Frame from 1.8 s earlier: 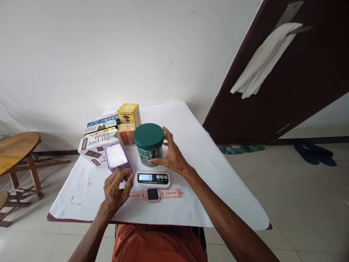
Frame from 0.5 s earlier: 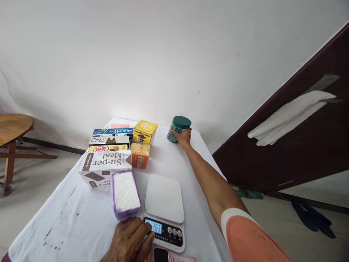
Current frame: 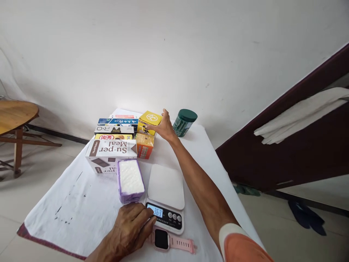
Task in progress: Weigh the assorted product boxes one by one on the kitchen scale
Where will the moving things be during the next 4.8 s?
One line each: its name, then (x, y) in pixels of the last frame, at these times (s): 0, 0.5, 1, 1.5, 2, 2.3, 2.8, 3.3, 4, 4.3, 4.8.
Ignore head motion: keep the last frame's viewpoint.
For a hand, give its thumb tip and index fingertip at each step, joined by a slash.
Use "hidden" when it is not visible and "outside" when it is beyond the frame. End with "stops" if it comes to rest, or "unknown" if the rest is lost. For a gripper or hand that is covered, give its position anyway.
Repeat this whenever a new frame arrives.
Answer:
tall yellow Come On box: (149, 124) (167, 127) (181, 172) (175, 177) (175, 174) (185, 162) (214, 129) (203, 124) (202, 129) stops
small orange pack: (145, 146) (145, 146) (145, 146) (145, 146) (145, 146) (145, 146) (145, 146) (145, 146) (144, 147) (163, 150) (169, 183)
left hand: (151, 217)/(156, 217) (147, 217)/(149, 220) (148, 218)/(149, 221) (147, 217)/(149, 220) (147, 215)/(149, 219) (147, 213)/(149, 216) (149, 210)/(153, 212) (151, 212)/(155, 215) (146, 215)/(148, 219) (148, 218)/(148, 222) (149, 219)/(147, 224)
right hand: (143, 127)/(159, 109) (164, 127)/(180, 114) (183, 178)/(196, 146) (203, 190)/(203, 146) (167, 197)/(172, 168) (175, 181)/(187, 161) (199, 135)/(217, 136) (188, 134)/(204, 132) (138, 152)/(143, 140) (160, 156)/(168, 142) (165, 192)/(172, 169)

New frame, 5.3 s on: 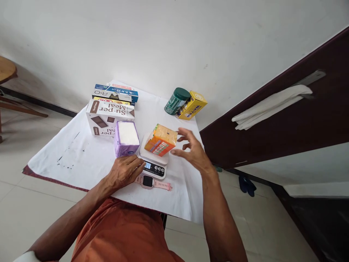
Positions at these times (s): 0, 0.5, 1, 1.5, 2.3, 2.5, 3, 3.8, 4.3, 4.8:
small orange pack: (161, 140) (162, 127) (162, 100) stops
purple tissue pack: (127, 138) (127, 138) (127, 138) (127, 138) (159, 126) (170, 138) (165, 143) (179, 89) (172, 83) (173, 84)
left hand: (143, 164)/(141, 167) (143, 163)/(142, 167) (141, 159)/(142, 164) (144, 162)/(141, 169) (146, 167)/(144, 169) (142, 160)/(143, 160) (141, 159)/(142, 161) (141, 158)/(141, 162) stops
right hand: (169, 148)/(177, 129) (163, 132)/(169, 126) (156, 103)/(165, 102) (144, 108)/(153, 106) (161, 136)/(172, 113) (172, 142)/(179, 124) (172, 155)/(184, 133) (176, 93)/(187, 93) (167, 86)/(181, 83) (165, 87)/(183, 82)

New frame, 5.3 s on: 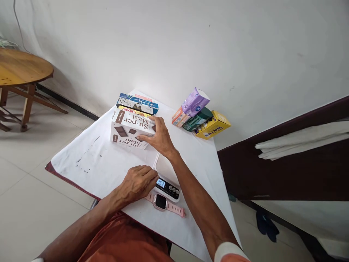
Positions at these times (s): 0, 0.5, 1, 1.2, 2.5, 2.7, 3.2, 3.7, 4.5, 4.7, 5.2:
white Super Meal box: (133, 128) (152, 119) (194, 162) (196, 163) (203, 130) (213, 126) stops
yellow snack box with pink logo: (135, 111) (135, 111) (135, 111) (135, 111) (135, 111) (135, 111) (136, 120) (138, 123) (193, 161) (194, 160) (213, 141)
left hand: (158, 176)/(156, 180) (157, 175)/(156, 179) (155, 170)/(154, 176) (157, 165)/(154, 170) (147, 147)/(146, 151) (147, 148)/(146, 150) (140, 124)/(133, 108) (133, 126)/(130, 117) (185, 163)/(186, 140) (184, 158)/(180, 142) (206, 135)/(205, 128)
right hand: (136, 136)/(145, 118) (159, 135)/(171, 115) (201, 172)/(212, 154) (202, 174)/(212, 153) (205, 137)/(211, 136) (202, 143)/(209, 146) (195, 158)/(194, 159) (196, 157)/(194, 159) (199, 158)/(197, 159) (200, 158)/(198, 159) (203, 158)/(202, 159)

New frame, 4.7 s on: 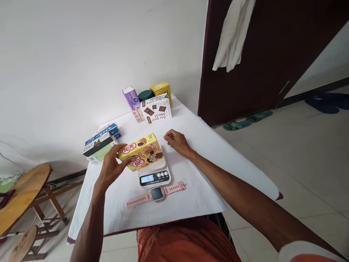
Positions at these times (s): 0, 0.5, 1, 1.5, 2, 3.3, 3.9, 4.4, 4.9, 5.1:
yellow snack box with pink logo: (141, 152) (159, 118) stops
black and white R&O toothpaste box: (98, 145) (98, 145) (98, 145) (100, 144) (100, 144) (157, 134) (168, 126) (165, 131) stops
left hand: (134, 156)/(128, 147) (154, 119)/(149, 115) (156, 122)/(147, 113) (108, 149)/(102, 139) (105, 147)/(103, 144) (156, 140)/(153, 135) (167, 130)/(166, 123) (109, 147)/(106, 141) (106, 155)/(101, 147) (107, 156)/(101, 147)
right hand: (164, 137)/(166, 139) (167, 135)/(168, 136) (164, 138)/(166, 139) (163, 140)/(166, 141) (163, 140)/(166, 141) (190, 115)/(191, 120) (173, 126)/(175, 130) (159, 141)/(167, 152) (152, 148)/(160, 159) (151, 151)/(158, 161)

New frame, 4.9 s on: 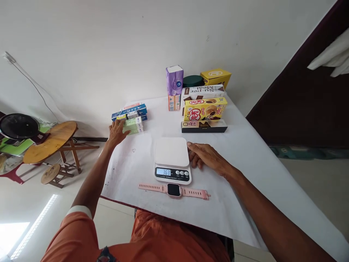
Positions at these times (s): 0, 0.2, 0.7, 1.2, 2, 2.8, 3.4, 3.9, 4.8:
light green toothpaste box: (131, 124) (131, 124) (131, 121) (174, 147) (179, 140) (208, 121) stops
left hand: (129, 131)/(126, 122) (130, 132)/(126, 122) (131, 131)/(127, 121) (170, 158)/(166, 143) (171, 147)/(174, 135) (182, 125)/(181, 112) (135, 122)/(133, 112) (137, 120)/(134, 112) (133, 118)/(134, 112)
right hand: (186, 142)/(187, 155) (184, 144)/(185, 157) (189, 139)/(188, 148) (219, 123)/(218, 133) (277, 110)/(262, 121) (244, 124)/(242, 127) (230, 130)/(230, 132) stops

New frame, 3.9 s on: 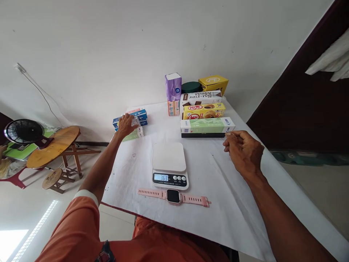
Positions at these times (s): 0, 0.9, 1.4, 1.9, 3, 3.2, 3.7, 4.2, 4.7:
white and blue soap box: (134, 121) (135, 121) (159, 134) (167, 144) (221, 116) (219, 118) stops
yellow and white soap box: (123, 124) (123, 124) (123, 124) (123, 124) (123, 124) (123, 124) (124, 124) (123, 124) (160, 144)
left hand: (137, 126)/(134, 117) (134, 123)/(134, 118) (157, 133)/(155, 127) (168, 147)/(169, 135) (210, 112)/(205, 119) (204, 111)/(198, 119) (131, 124)/(120, 121) (126, 124)/(119, 119) (158, 147)/(153, 134)
right hand: (227, 134)/(226, 138) (226, 135)/(226, 138) (225, 135)/(224, 138) (226, 134)/(225, 138) (229, 131)/(229, 123) (227, 133)/(229, 126) (209, 141)/(210, 142) (190, 151)/(190, 154) (194, 148)/(195, 152)

